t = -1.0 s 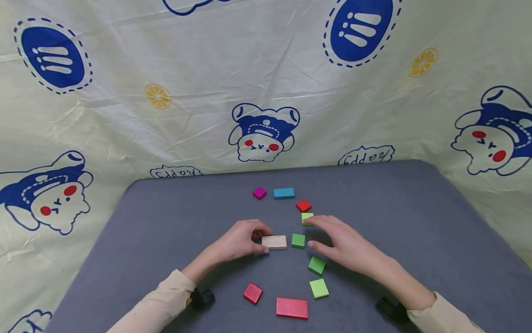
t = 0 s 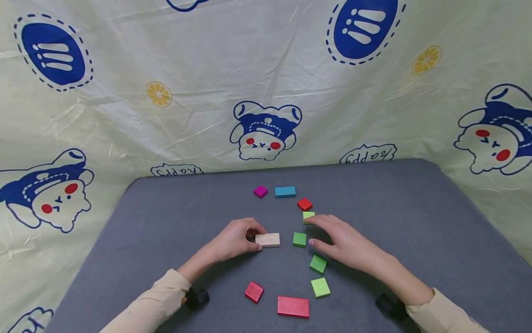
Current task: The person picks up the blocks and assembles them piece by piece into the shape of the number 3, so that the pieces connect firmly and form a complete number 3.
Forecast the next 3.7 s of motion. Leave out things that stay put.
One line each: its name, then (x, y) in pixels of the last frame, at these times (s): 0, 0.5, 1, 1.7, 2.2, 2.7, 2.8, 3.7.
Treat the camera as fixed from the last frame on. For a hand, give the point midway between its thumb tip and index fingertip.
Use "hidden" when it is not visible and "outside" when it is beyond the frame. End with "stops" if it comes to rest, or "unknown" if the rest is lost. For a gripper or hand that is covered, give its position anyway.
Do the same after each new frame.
green square block: (299, 240) (299, 240) (299, 239) (292, 238) (284, 239) stops
right hand: (316, 231) (313, 234) (309, 239) (302, 237) (295, 239) (294, 239) (294, 239) (319, 224)

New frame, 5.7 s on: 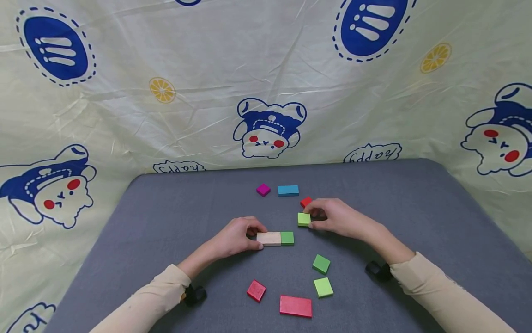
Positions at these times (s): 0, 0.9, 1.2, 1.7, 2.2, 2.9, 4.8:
light green square block: (304, 219) (290, 223) (288, 223) stops
right hand: (316, 220) (301, 223) (300, 224) (300, 226) (300, 224) (298, 224) (322, 248)

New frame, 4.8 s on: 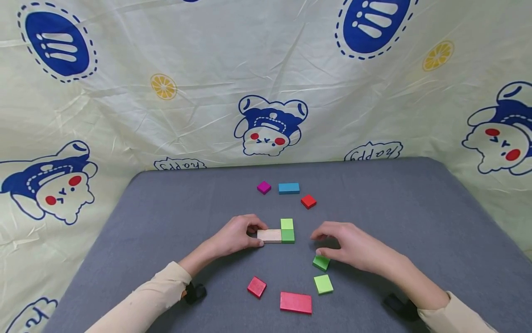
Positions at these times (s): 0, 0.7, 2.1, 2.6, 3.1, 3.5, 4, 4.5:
green square block: (321, 263) (321, 261) (292, 251) (290, 252) (288, 250) stops
right hand: (323, 246) (332, 262) (304, 253) (301, 253) (300, 252) (300, 251) (302, 251) (317, 261)

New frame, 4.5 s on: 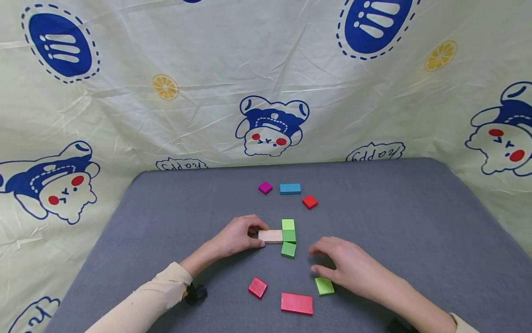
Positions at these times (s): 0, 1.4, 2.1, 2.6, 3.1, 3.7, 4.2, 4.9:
light green square block: (324, 286) (312, 280) (290, 270) (280, 267) (278, 264) (279, 264) stops
right hand: (318, 262) (322, 281) (299, 270) (289, 267) (286, 264) (287, 263) stops

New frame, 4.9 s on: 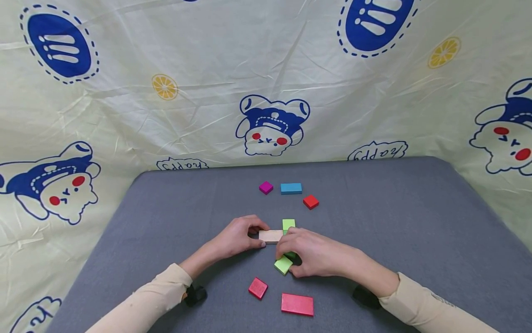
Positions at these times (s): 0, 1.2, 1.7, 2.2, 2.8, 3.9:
right hand: (292, 264) (304, 270) (312, 292) (312, 305) stops

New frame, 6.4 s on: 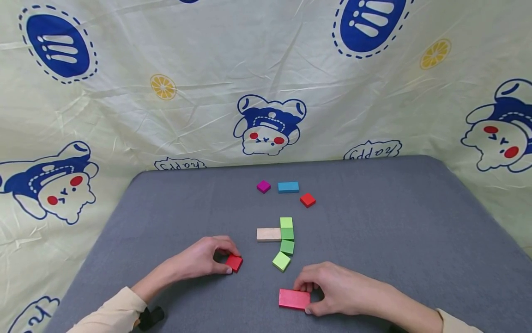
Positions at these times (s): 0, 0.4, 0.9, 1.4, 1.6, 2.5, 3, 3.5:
red rectangular block: (294, 299) (294, 299) (291, 295) (280, 276) (276, 270) (256, 264) (258, 267) (258, 269)
right hand: (311, 300) (309, 303) (306, 296) (295, 277) (290, 271) (272, 265) (273, 267) (273, 271)

